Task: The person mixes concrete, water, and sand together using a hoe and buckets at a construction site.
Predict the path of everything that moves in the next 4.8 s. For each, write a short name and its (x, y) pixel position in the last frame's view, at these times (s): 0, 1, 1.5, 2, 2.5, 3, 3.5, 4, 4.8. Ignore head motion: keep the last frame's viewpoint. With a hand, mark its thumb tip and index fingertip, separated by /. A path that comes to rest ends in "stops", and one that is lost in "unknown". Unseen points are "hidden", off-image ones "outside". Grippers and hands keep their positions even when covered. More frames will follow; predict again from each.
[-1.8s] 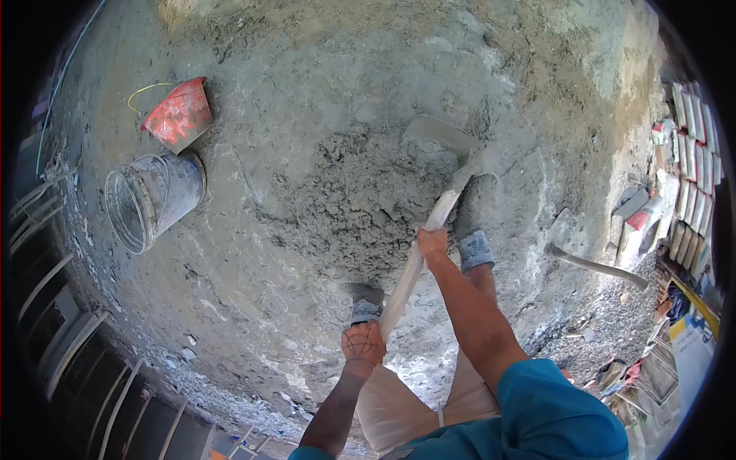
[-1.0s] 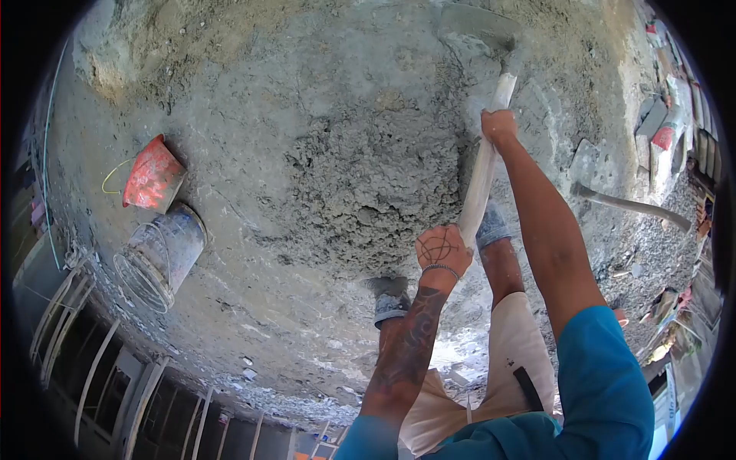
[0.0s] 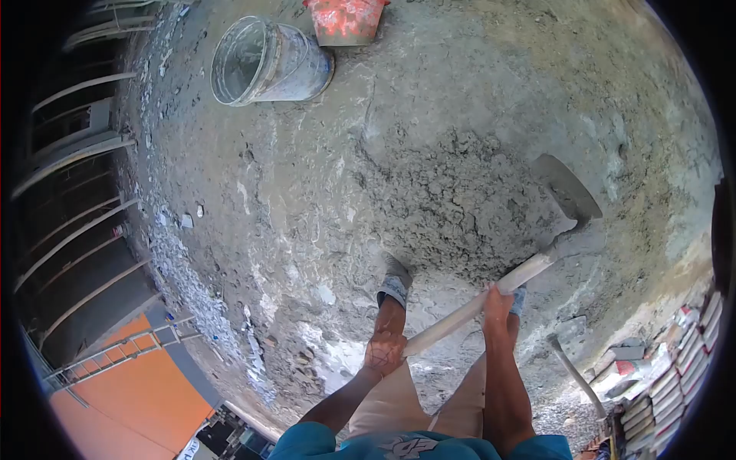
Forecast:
hoe with pale wooden handle: (512, 279) (344, 193) (498, 228) (356, 166) (492, 230) (342, 229) (421, 237) (425, 248) (360, 290)
left hand: (406, 354)/(402, 345) (423, 264)/(421, 270) (609, 351)/(593, 345) (434, 236)/(435, 235) (578, 357)/(567, 349) (430, 289)/(426, 281) (529, 305)/(530, 300) (550, 340)/(544, 327) (425, 312)/(430, 312)
right hand: (488, 283)/(496, 280) (357, 203)/(365, 185) (513, 270)/(516, 252) (365, 169)/(376, 152) (508, 267)/(513, 255) (360, 237)/(363, 215) (442, 251)/(447, 231) (447, 287)/(443, 274) (381, 289)/(379, 272)

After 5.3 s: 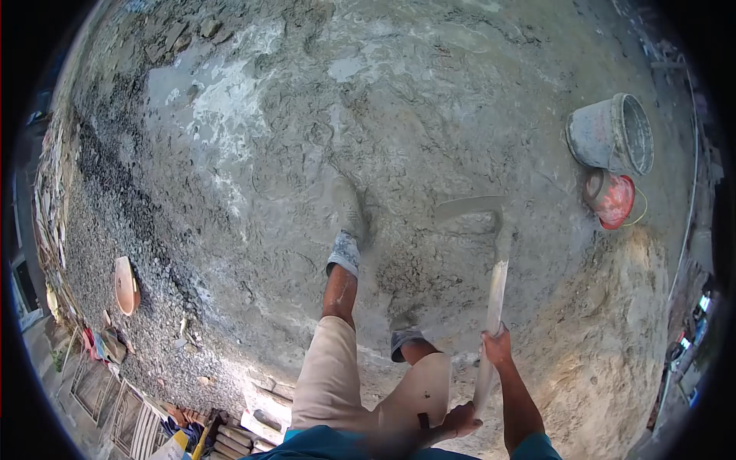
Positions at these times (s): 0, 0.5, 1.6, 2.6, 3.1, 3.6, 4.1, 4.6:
hoe with pale wooden handle: (497, 293) (440, 115) (469, 276) (461, 254) (477, 283) (356, 248) (499, 312) (370, 211)
left hand: (478, 421)/(471, 405) (453, 228)/(446, 226) (461, 403)/(453, 389) (497, 367)/(490, 366) (484, 415)/(477, 402) (437, 314)/(436, 314) (547, 414)/(541, 402) (446, 298)/(441, 293)
right hand: (484, 333)/(487, 327) (433, 133)/(438, 134) (456, 322)/(463, 311) (461, 285)/(473, 277) (474, 339)/(479, 324) (369, 266)/(377, 250) (508, 361)/(513, 347) (383, 236)/(389, 224)

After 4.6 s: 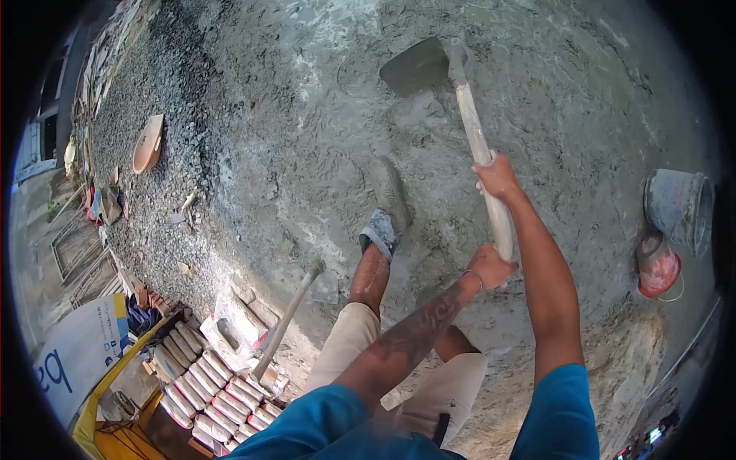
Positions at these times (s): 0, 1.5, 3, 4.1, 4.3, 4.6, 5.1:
hoe with pale wooden handle: (474, 132) (513, 272) (385, 332) (415, 333) (386, 344) (412, 372) (438, 366)
left hand: (516, 263)/(508, 258) (472, 399)/(467, 386) (373, 295)/(382, 286) (387, 313)/(402, 299) (479, 167)/(484, 153) outside (624, 59)/(613, 51)
right hand: (475, 165)/(482, 160) (510, 325)/(517, 316) (387, 316)/(372, 321) (401, 318)/(397, 318) (370, 366)/(363, 358) (435, 385)/(420, 388) (523, 266)/(519, 270)

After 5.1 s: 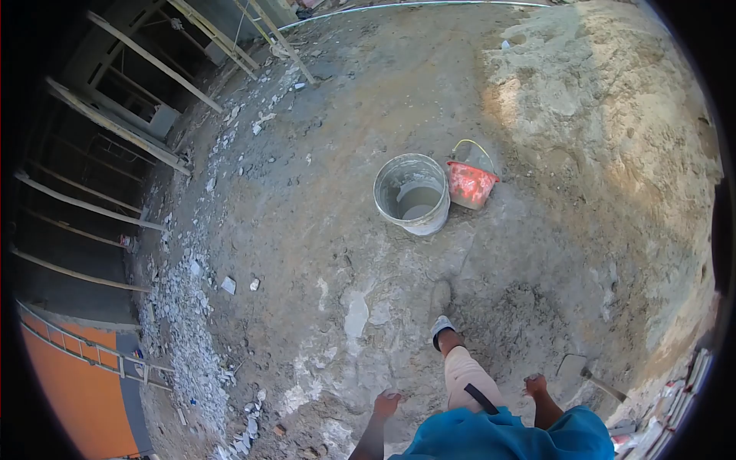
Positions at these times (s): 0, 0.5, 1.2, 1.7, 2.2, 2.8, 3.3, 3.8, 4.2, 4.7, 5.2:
large cement-stained white bucket: (413, 194) (413, 194) (409, 201) (439, 213) (483, 285) (489, 292) (495, 306) (489, 304) (479, 284) (496, 290) (479, 292)
left hand: (400, 399)/(397, 399) (336, 268)/(337, 272) (379, 169)/(385, 179) (420, 173)/(416, 185) (493, 282)/(485, 283) (496, 282)/(485, 280) (516, 314)/(507, 310) (487, 275)/(481, 280) (496, 271)/(488, 273) (516, 287)/(503, 289) (488, 276)/(480, 282)
right hand: (526, 383)/(528, 384) (435, 285)/(440, 291) (404, 234)/(414, 242) (447, 252)/(440, 259) (483, 336)/(465, 337) (489, 334)/(473, 336) (491, 350)/(472, 348) (484, 352)/(465, 348) (475, 329)/(455, 328) (506, 332)/(485, 335) (485, 336)/(465, 336)

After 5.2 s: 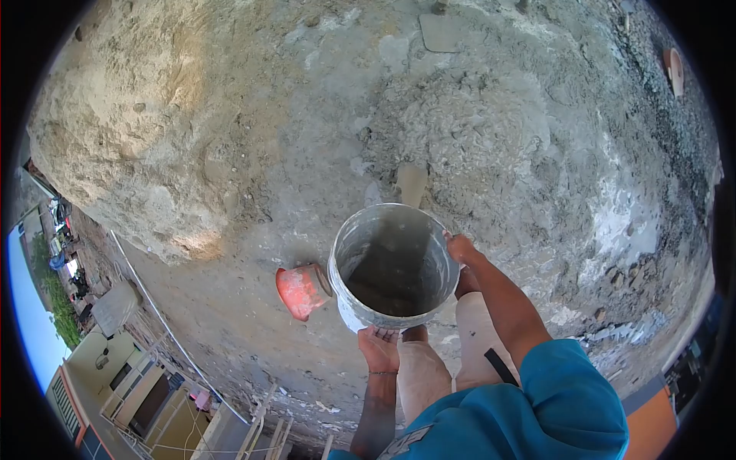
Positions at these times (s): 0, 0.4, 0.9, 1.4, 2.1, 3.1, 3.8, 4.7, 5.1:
hoe with pale wooden handle: (439, 9) (439, 9) (439, 9) (439, 9) (439, 9) (495, 14) (509, 52) (481, 157) (483, 127)
large cement-stained white bucket: (393, 268) (407, 267) (415, 242) (365, 279) (371, 291) stops
left hand: (368, 326)/(379, 319) (391, 312)/(400, 309) (399, 295)/(406, 296) (346, 336)/(359, 322) (466, 338)/(468, 332) (521, 12)/(532, 29) (614, 156)/(597, 156) (584, 206)/(573, 209) (587, 196)/(575, 196)
right hand: (444, 230)/(451, 246) (457, 230)/(462, 243) (474, 206)/(482, 225) (398, 259)/(404, 245) (485, 207)/(482, 193) (524, 15)/(520, 18) (499, 51)/(499, 53) (478, 170)/(482, 166) (479, 152)/(478, 144)

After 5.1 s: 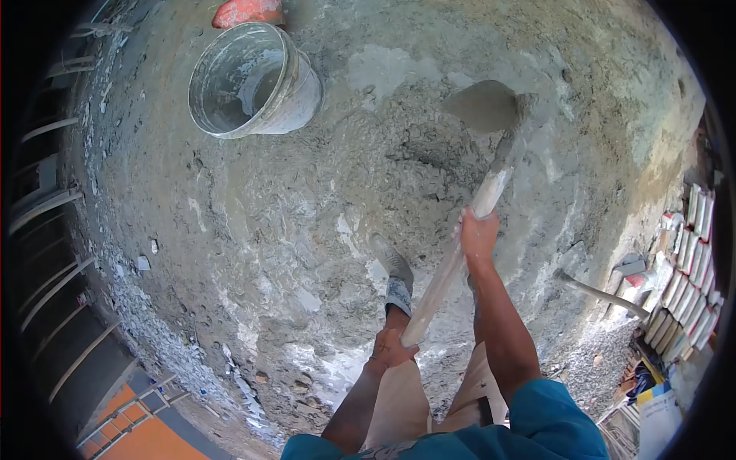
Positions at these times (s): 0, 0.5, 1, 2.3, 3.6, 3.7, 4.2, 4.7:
hoe with pale wooden handle: (477, 215) (452, 245) (424, 219) (542, 264) hidden hidden hidden hidden
left hand: (417, 346)/(411, 331) (399, 374)/(394, 360) (393, 356)/(383, 345) (491, 362)/(480, 347) (503, 136)/(461, 144) (514, 82)/(479, 87) outside outside
right hand: (465, 207)/(472, 206) (440, 248)/(444, 251) (412, 219)/(414, 224) (534, 263)/(531, 265) (616, 200)/(608, 202) (625, 158)/(618, 160) outside/(598, 2) outside

